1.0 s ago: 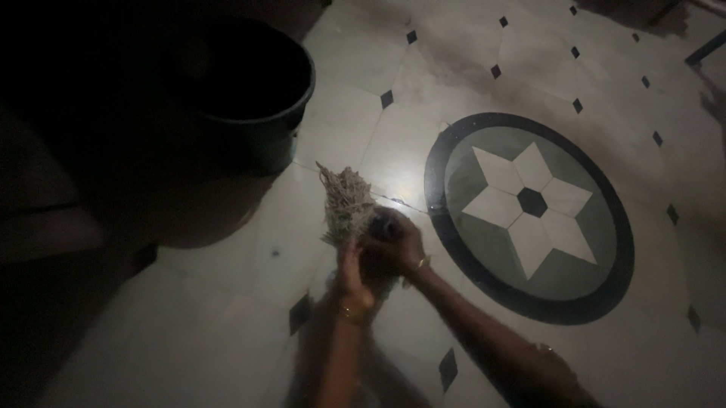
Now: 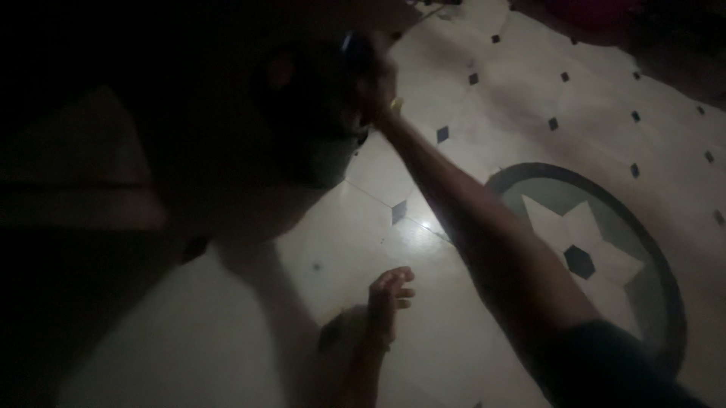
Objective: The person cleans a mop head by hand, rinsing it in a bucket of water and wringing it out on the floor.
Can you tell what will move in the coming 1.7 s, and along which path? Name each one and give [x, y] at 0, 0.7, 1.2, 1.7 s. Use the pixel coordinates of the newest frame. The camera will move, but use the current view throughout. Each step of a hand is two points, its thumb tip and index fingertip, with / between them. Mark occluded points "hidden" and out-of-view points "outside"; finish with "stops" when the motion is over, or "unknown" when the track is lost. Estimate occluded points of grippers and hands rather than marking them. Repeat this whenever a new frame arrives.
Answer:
string mop head: [338, 79] [317, 112] [308, 112] [302, 114]
left hand: [400, 273]/[408, 270] [395, 276]/[402, 274] [310, 228]/[313, 229] [288, 99]/[278, 105]
right hand: [353, 91]/[356, 81] [314, 113]/[316, 113] [314, 124]/[317, 121] [311, 131]/[312, 130]

